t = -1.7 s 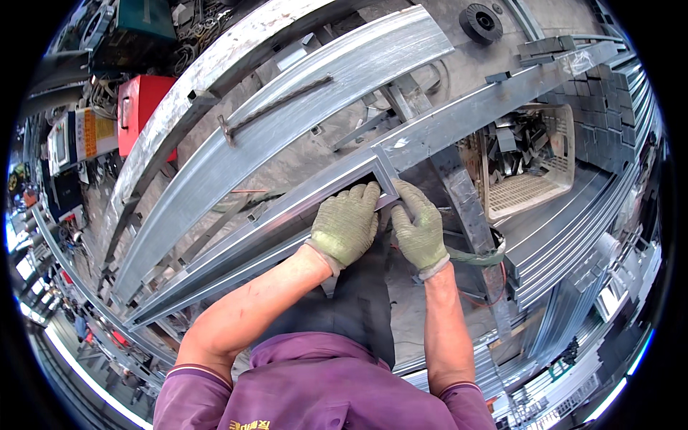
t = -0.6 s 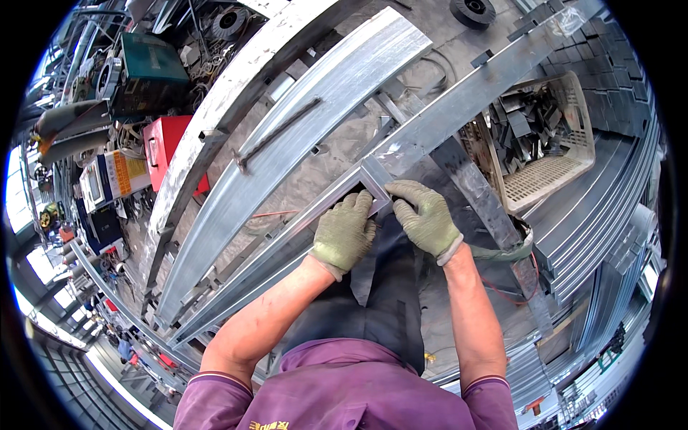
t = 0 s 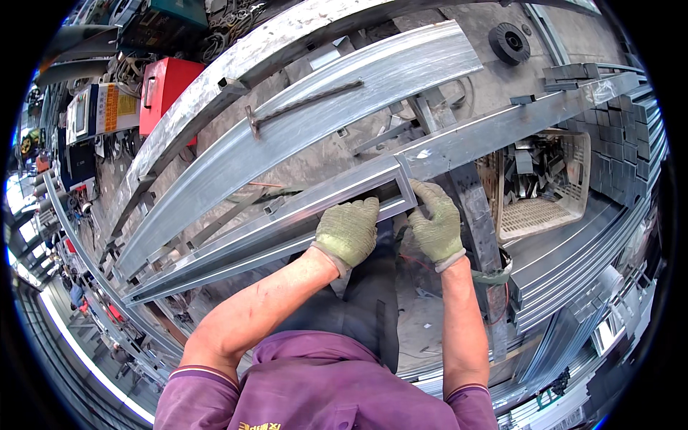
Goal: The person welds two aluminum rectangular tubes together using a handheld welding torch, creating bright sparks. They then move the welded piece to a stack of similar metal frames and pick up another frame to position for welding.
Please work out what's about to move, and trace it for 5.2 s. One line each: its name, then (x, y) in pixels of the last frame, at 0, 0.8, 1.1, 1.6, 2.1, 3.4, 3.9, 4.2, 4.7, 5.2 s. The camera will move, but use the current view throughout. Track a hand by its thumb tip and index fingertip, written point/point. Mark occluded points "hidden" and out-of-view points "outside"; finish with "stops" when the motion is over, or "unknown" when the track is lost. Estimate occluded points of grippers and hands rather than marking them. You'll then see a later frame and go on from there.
long narrow metal tube frame: (277, 234) (260, 243) (261, 242) (260, 240) (255, 242) (259, 232) stops
left hand: (371, 228)/(370, 204) (347, 239)/(332, 178) (342, 236)/(331, 181) (336, 239)/(325, 182) (360, 232)/(331, 176) (347, 194)/(348, 180) (351, 195)/(352, 174) stops
right hand: (415, 209)/(412, 181) (424, 207)/(416, 185) (418, 208)/(409, 182) (407, 190)/(411, 170) stops

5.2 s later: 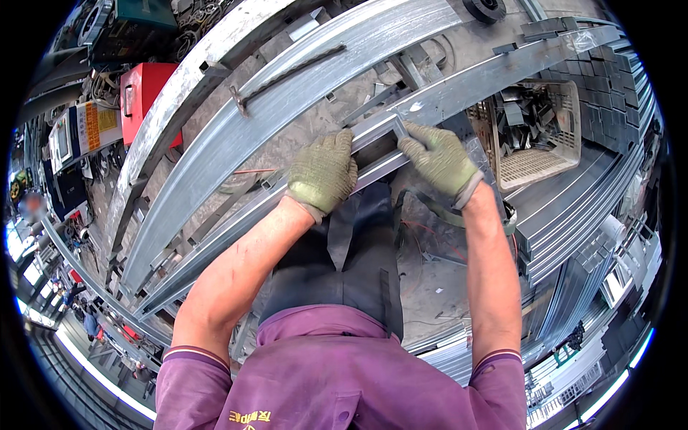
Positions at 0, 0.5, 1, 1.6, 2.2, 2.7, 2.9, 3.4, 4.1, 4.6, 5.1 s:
long narrow metal tube frame: (258, 212) (260, 213) (263, 206) (278, 190) (276, 193) (270, 198) (269, 200) (267, 200) (284, 201) (285, 200) (268, 203)
short mitered metal tube piece: (401, 130) (411, 137) (405, 132) (402, 137) (397, 131) (401, 129) (398, 130) (410, 140) (414, 142) (411, 143) (402, 135)
left hand: (350, 161)/(346, 137) (380, 176)/(366, 124) (384, 182)/(404, 138) (377, 179)/(397, 139) (375, 179)/(393, 138) (387, 176)/(406, 136) (384, 170)/(403, 134) (382, 174)/(383, 142) (381, 194)/(380, 167) (379, 193)/(376, 166) (378, 188)/(399, 150)
right hand: (402, 142)/(401, 125) (419, 146)/(409, 130) (416, 147)/(406, 131) (418, 165)/(413, 149) (408, 154)/(405, 138) (408, 151)/(407, 134) (409, 151)/(407, 134) (425, 164)/(414, 138) (425, 167)/(415, 144) (422, 166)/(413, 142) (414, 158)/(409, 138)

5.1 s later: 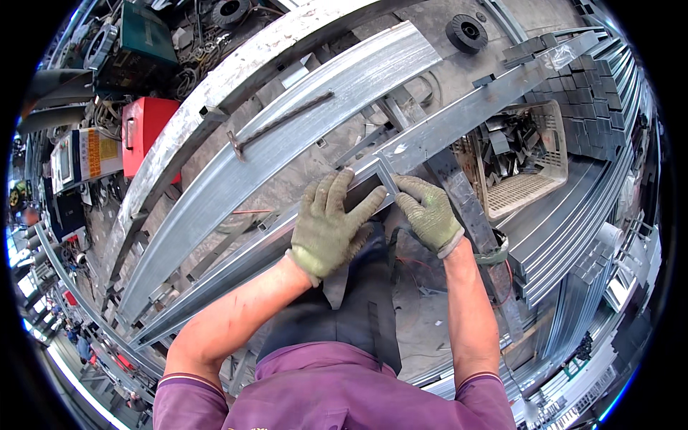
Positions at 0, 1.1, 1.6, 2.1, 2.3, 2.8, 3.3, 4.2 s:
handheld welding torch: hidden hidden (487, 240) (535, 241) (579, 260) (535, 261) (547, 262) (530, 238)
long narrow metal tube frame: (263, 245) (291, 223) (286, 237) (292, 222) (283, 227) (272, 233) (278, 228) (266, 236)
short mitered metal tube piece: (386, 177) (374, 181) (362, 184) (371, 177) (380, 175) (385, 168) stops
left hand: (365, 228)/(383, 192) (351, 223)/(369, 187) (348, 226)/(366, 191) (355, 214)/(371, 181) (363, 210)/(382, 176) (368, 210)/(390, 178) stops
right hand: (399, 198)/(394, 179) (506, 233)/(509, 234) (489, 245)/(491, 247) (538, 287)/(536, 284) (534, 349)/(536, 339) (491, 316)/(485, 306) (487, 341)/(492, 332) (459, 321)/(466, 320)

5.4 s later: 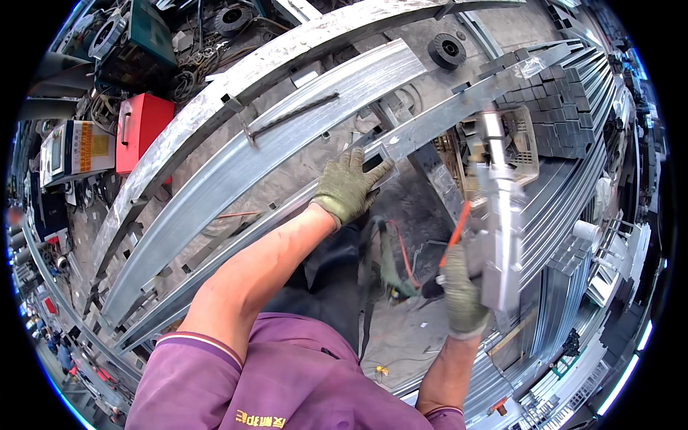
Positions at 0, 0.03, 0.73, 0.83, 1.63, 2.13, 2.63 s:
handheld welding torch: (500, 226) (487, 219) (417, 212) stops
right hand: (452, 254)/(472, 234) (440, 253)/(458, 231) (388, 240)/(402, 220) stops

